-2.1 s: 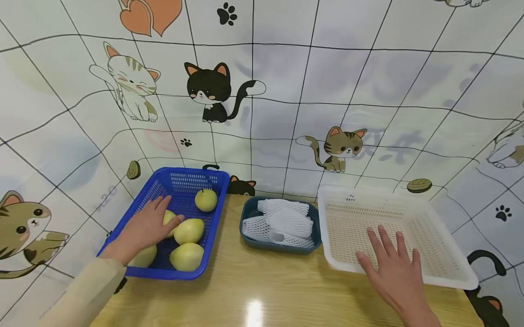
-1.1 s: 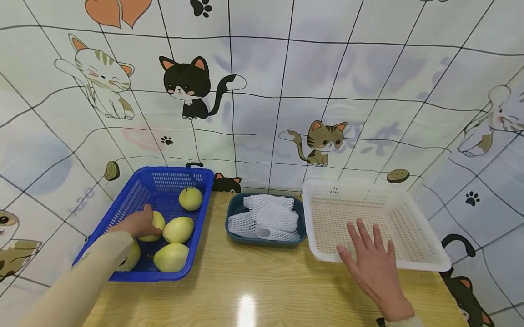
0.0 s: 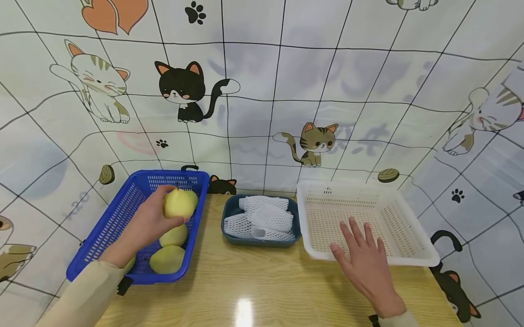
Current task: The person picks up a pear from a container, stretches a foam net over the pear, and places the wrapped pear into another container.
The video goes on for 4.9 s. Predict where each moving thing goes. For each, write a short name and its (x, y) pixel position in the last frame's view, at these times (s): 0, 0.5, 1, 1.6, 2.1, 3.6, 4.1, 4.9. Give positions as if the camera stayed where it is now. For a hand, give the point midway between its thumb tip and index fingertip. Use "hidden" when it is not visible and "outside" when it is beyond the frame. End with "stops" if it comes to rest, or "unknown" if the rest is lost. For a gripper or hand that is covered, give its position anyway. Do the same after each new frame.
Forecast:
yellow pear: (179, 205) (227, 222) (260, 246) (268, 263) (265, 275) (265, 281) stops
left hand: (184, 204) (230, 222) (264, 248) (269, 265) (265, 276) (254, 227) (268, 215) (253, 210)
right hand: (340, 234) (326, 236) (297, 245) (276, 263) (273, 276) (291, 269) (305, 267) (321, 257)

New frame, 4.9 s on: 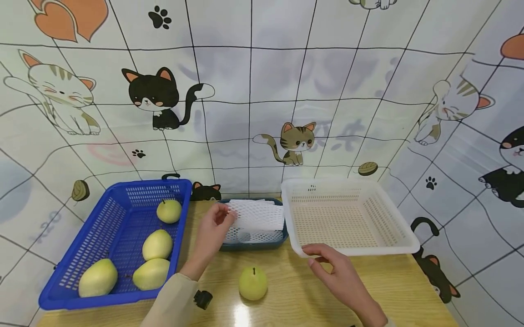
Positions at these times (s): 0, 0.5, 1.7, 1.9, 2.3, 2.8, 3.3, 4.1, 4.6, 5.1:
white foam net: (255, 216) (228, 247) (243, 259) (247, 259) (257, 247) (262, 261) (259, 267) (255, 276) (255, 278) (255, 280)
left hand: (237, 214) (237, 226) (250, 244) unknown
right hand: (308, 255) (300, 244) (270, 248) (273, 247) (284, 240) (271, 255) (269, 258) (267, 264) (267, 266) (266, 268)

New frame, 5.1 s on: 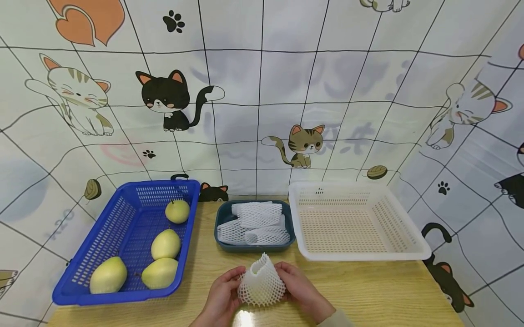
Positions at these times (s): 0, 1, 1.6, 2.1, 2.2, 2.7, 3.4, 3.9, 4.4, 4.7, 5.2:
yellow pear: (261, 287) (261, 287) (263, 289) (263, 287) (263, 287) (262, 287) (261, 289) (261, 287) (261, 288) (261, 278) (263, 267)
white foam net: (262, 282) (262, 283) (262, 285) (263, 283) (263, 283) (263, 285) (261, 285) (261, 283) (260, 284) (261, 275) (262, 265)
left hand: (249, 274) (248, 282) (249, 284) (252, 283) (256, 285) (262, 288) (261, 292) (264, 281) (265, 287) (261, 273) (259, 261)
right hand: (273, 271) (275, 270) (275, 273) (281, 273) (280, 274) (277, 279) (278, 277) (266, 285) (265, 291) (267, 280) (273, 269)

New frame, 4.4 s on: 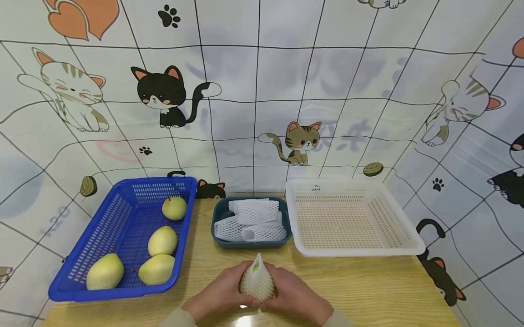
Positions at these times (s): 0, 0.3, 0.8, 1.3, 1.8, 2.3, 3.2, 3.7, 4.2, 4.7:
yellow pear: (257, 283) (257, 274) (259, 263) (258, 260) (254, 259) (253, 256) (253, 253) (262, 259) stops
white foam net: (257, 280) (257, 271) (259, 261) (258, 257) (254, 256) (253, 254) (253, 252) (262, 259) (267, 261) (266, 261)
left hand: (262, 283) (257, 269) (256, 257) (255, 256) (252, 254) (252, 250) (253, 248) (264, 257) (262, 261) (264, 272)
right hand: (262, 286) (264, 276) (269, 266) (268, 268) (266, 267) (268, 273) (268, 273) (275, 249) (275, 251) (270, 252)

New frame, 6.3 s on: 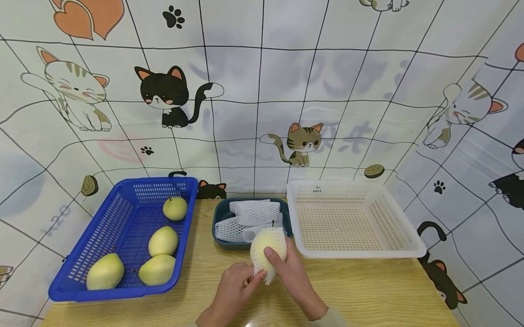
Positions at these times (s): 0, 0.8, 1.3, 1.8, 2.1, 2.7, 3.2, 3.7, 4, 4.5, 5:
yellow pear: (269, 250) (269, 253) (288, 240) (319, 191) (317, 188) (310, 201) (307, 212) (311, 215) (317, 213) stops
white foam net: (269, 253) (269, 259) (287, 247) (318, 195) (318, 194) (313, 208) (310, 219) (314, 220) (320, 217) stops
left hand: (265, 280) (260, 256) (247, 249) (235, 247) (233, 248) (231, 249) (231, 249) (232, 250) (232, 248) (229, 243) (224, 234)
right hand: (273, 243) (275, 246) (290, 235) (320, 188) (320, 186) (312, 201) (308, 211) (311, 205) (317, 203) (323, 201) (334, 210)

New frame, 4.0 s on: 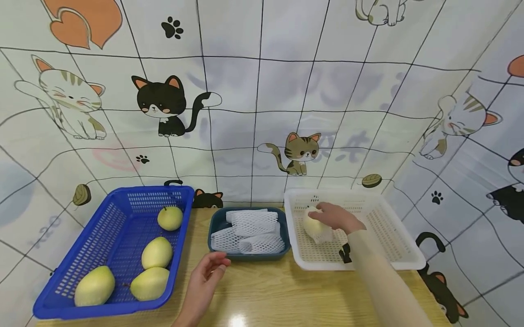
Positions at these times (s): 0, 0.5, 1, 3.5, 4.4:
yellow pear: (95, 286) (95, 286) (95, 286) (105, 271) (150, 232)
left hand: (228, 259) (226, 254) (221, 245) (113, 265) (157, 226)
right hand: (315, 212) (321, 210) (332, 219) (323, 229) (326, 233)

